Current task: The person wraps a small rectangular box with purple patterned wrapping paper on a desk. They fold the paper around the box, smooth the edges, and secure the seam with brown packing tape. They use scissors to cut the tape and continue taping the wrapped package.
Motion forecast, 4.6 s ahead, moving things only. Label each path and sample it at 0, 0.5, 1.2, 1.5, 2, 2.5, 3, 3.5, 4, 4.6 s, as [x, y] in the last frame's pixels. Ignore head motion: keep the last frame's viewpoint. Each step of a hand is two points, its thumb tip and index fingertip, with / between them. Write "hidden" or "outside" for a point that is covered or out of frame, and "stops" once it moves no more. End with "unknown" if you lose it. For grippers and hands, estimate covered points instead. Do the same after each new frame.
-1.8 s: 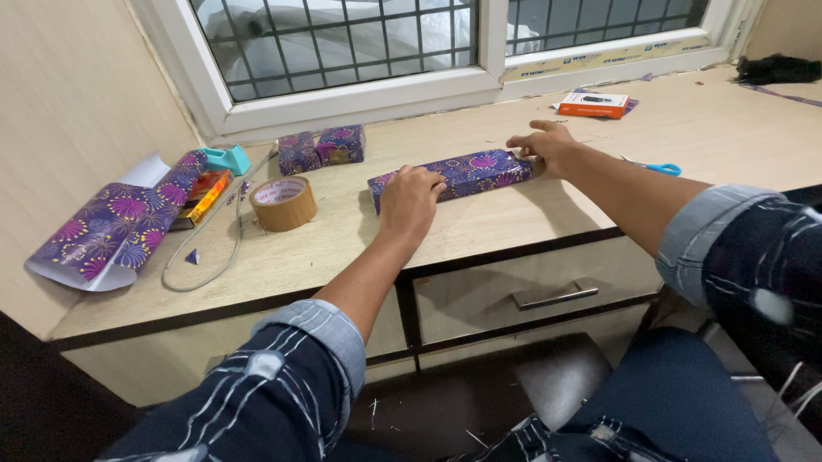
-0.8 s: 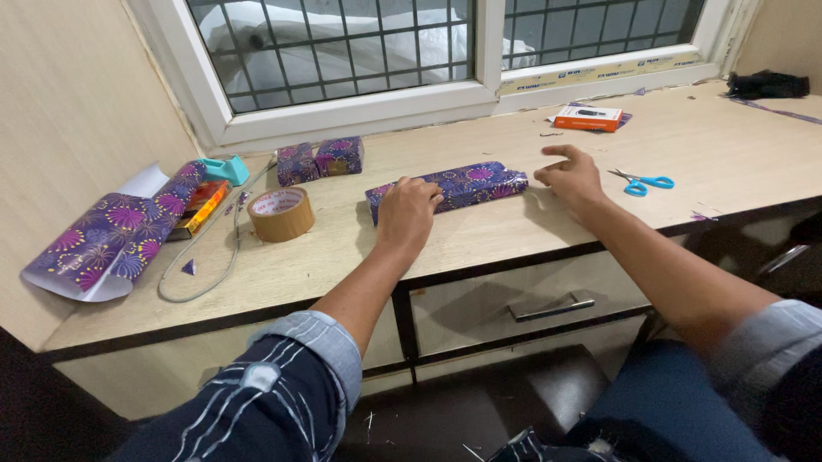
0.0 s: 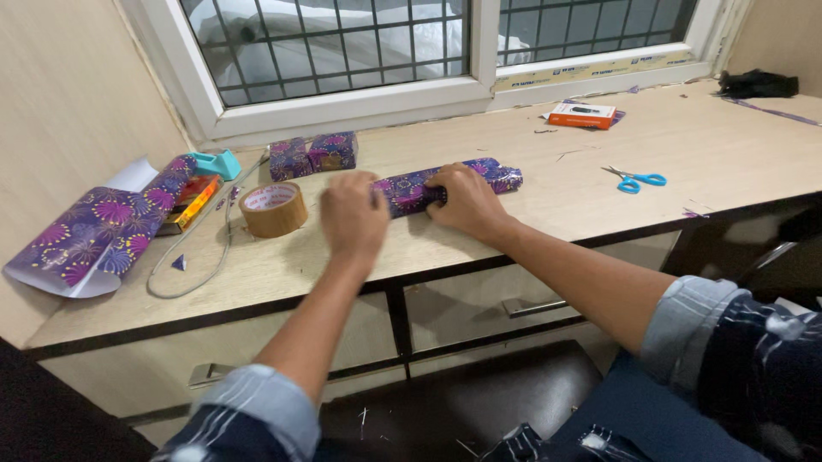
long box in purple wrapping paper: [429, 187] [427, 192] [426, 188] [427, 187] [436, 189] [449, 192] stops
brown packing tape roll: [274, 209] [277, 205] [380, 155] [391, 174] [400, 158] [407, 172] stops
left hand: [378, 189]/[374, 180] [303, 220]/[291, 209] [408, 185]/[395, 160] [403, 190]/[390, 172] [417, 188]/[412, 161] [418, 192]/[415, 172] stops
right hand: [435, 204]/[431, 184] [435, 205]/[432, 186] [436, 193]/[432, 188] [433, 189]/[434, 183] [443, 167]/[441, 161] [428, 184]/[441, 175] [433, 183]/[438, 178] [435, 184]/[439, 179] [438, 181]/[443, 175] [438, 188]/[441, 181]

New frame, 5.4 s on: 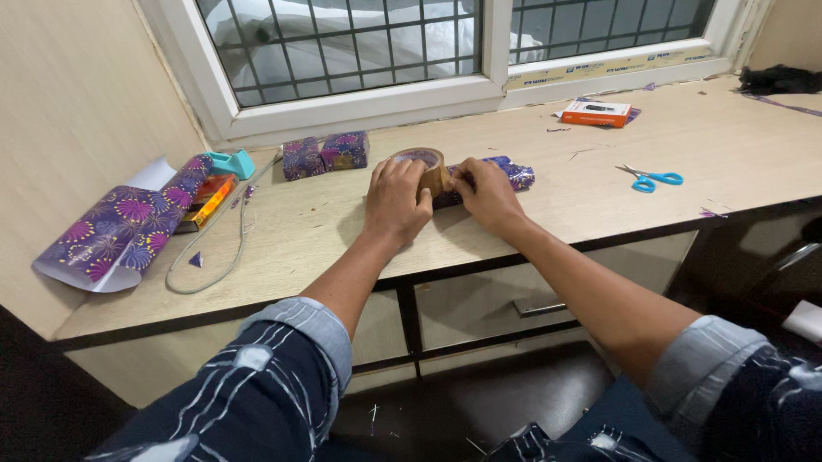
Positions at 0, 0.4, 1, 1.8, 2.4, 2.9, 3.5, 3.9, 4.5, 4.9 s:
left hand: [425, 192]/[422, 171] [426, 193]/[422, 176] [425, 193]/[422, 173] [425, 193]/[424, 178] [433, 177]/[423, 161] [427, 183]/[434, 155] [428, 180]/[426, 154] [427, 179]/[425, 154] [429, 179]/[432, 150] [425, 185]/[445, 160]
right hand: [455, 183]/[459, 179] [445, 181]/[452, 170] [454, 173]/[462, 169] [471, 163]/[475, 166] [466, 169]/[467, 167] [458, 179]/[459, 156] [445, 191]/[452, 151] [443, 187]/[447, 154] [442, 189]/[447, 179] [444, 190]/[454, 169]

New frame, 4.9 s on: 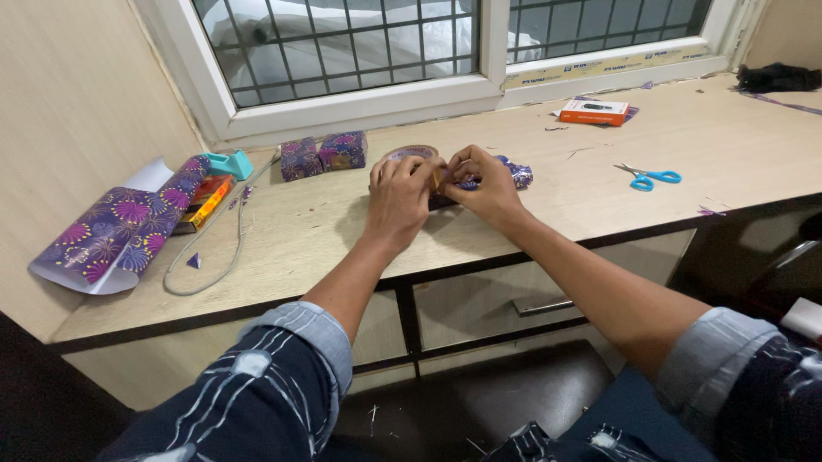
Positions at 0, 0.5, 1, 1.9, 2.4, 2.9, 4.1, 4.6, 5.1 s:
brown packing tape roll: [415, 164] [418, 163] [395, 169] [371, 188] [420, 198] [426, 204] [425, 216] stops
blue-handled scissors: [647, 177] [647, 177] [647, 177] [644, 191] [573, 178] [487, 170] [467, 179] stops
left hand: [424, 184]/[443, 160] [431, 184]/[439, 165] [403, 159]/[404, 156] [349, 150]/[348, 153] [405, 155]/[406, 158] [413, 160]/[411, 158] [428, 180]/[425, 180] [425, 163]/[420, 168] [418, 151]/[415, 158]
right hand: [442, 189]/[452, 168] [443, 193]/[450, 170] [528, 178]/[539, 168] [651, 194]/[653, 178] [580, 193]/[571, 176] [493, 179]/[475, 168] [441, 187]/[446, 186] [442, 187]/[452, 180] [441, 192]/[458, 186]

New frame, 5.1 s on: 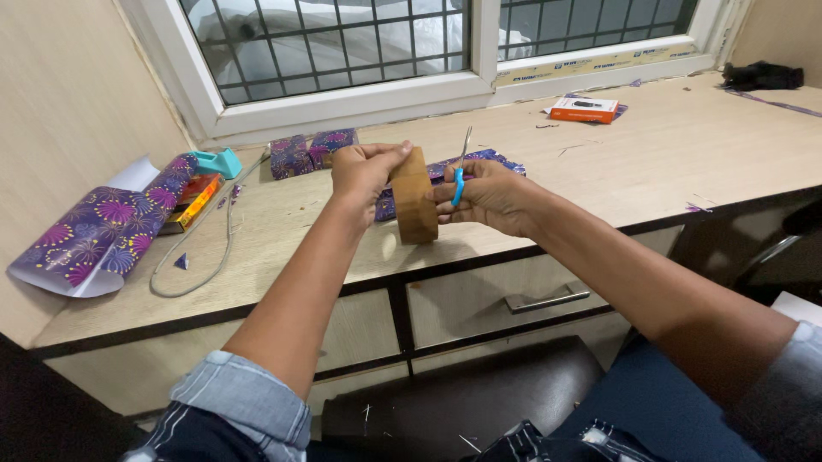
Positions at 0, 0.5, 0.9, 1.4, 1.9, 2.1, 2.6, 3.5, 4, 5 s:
blue-handled scissors: [460, 175] [460, 175] [461, 183] [485, 180] [463, 175] [460, 172] [465, 173] [460, 172] [454, 173] [556, 171]
left hand: [410, 145]/[407, 153] [413, 144]/[407, 152] [414, 143]/[409, 151] [414, 143]/[412, 151] [420, 146]/[417, 152] [421, 145]/[419, 153] [423, 144]/[421, 154] [428, 144]/[424, 153] [428, 145]/[423, 152] [419, 129]/[422, 144]
right hand: [434, 186]/[450, 181] [437, 187]/[449, 179] [445, 207]/[458, 191] [478, 215]/[493, 178] [466, 210]/[480, 176] [466, 211]/[480, 174] [469, 210]/[484, 175] [467, 205]/[479, 172] [459, 203]/[470, 171] [549, 199]/[570, 178]

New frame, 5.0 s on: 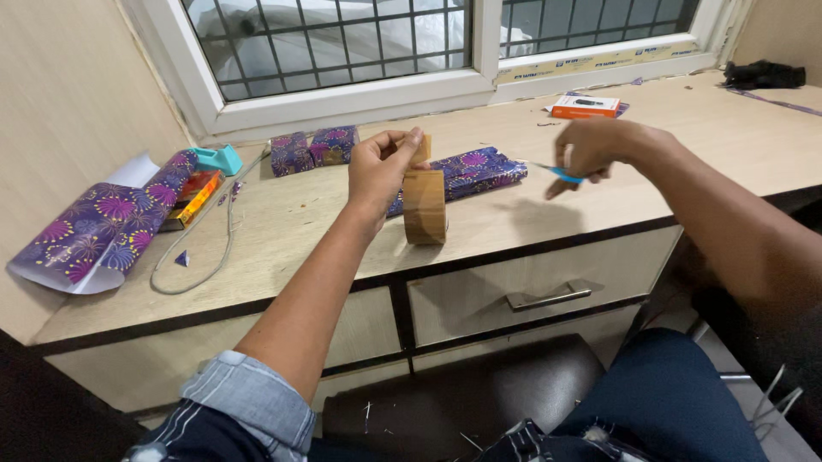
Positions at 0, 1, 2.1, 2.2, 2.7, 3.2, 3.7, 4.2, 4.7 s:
brown packing tape roll: [424, 208] [423, 208] [477, 140] [514, 114] [550, 128] stops
blue-handled scissors: [557, 172] [601, 168] [593, 171] stops
piece of brown tape: [421, 149] [424, 152] [370, 172] [367, 170] [389, 173] [400, 172] [407, 174] stops
left hand: [421, 129]/[424, 144] [428, 138]/[426, 142] [360, 155]/[375, 169] [356, 162]/[370, 176] [383, 159]/[388, 186] [398, 158]/[396, 187] [410, 164]/[402, 194] [414, 171]/[403, 195] [411, 168]/[404, 188]
right hand: [551, 199]/[572, 179] [601, 183]/[610, 174] [487, 180]/[489, 167] [519, 153]/[519, 125] [562, 138]/[556, 121] [446, 174]/[441, 166] [422, 175]/[419, 178] [424, 178]/[421, 181] [425, 169]/[418, 172]

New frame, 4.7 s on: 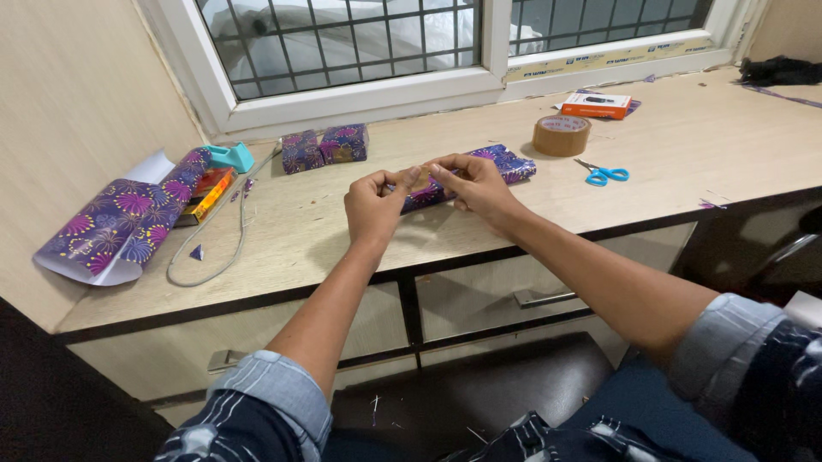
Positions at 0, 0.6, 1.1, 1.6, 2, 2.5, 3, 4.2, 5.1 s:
piece of brown tape: [420, 176] [421, 179] [423, 179] [441, 157] [425, 162] [417, 172] [404, 179] [448, 152] [488, 106]
left hand: [418, 169]/[411, 188] [422, 172]/[413, 189] [426, 174]/[415, 196] [434, 177]/[411, 204] [410, 162]/[418, 190] [399, 163]/[407, 189] [386, 168]/[394, 181] [417, 176]/[409, 173] [421, 183]/[413, 173]
right hand: [433, 169]/[426, 172] [436, 164]/[428, 167] [432, 170]/[428, 174] [455, 155]/[449, 159] [442, 158]/[443, 152] [433, 168]/[430, 158] [422, 191]/[416, 181] [464, 155]/[460, 159] [475, 169]/[494, 116]

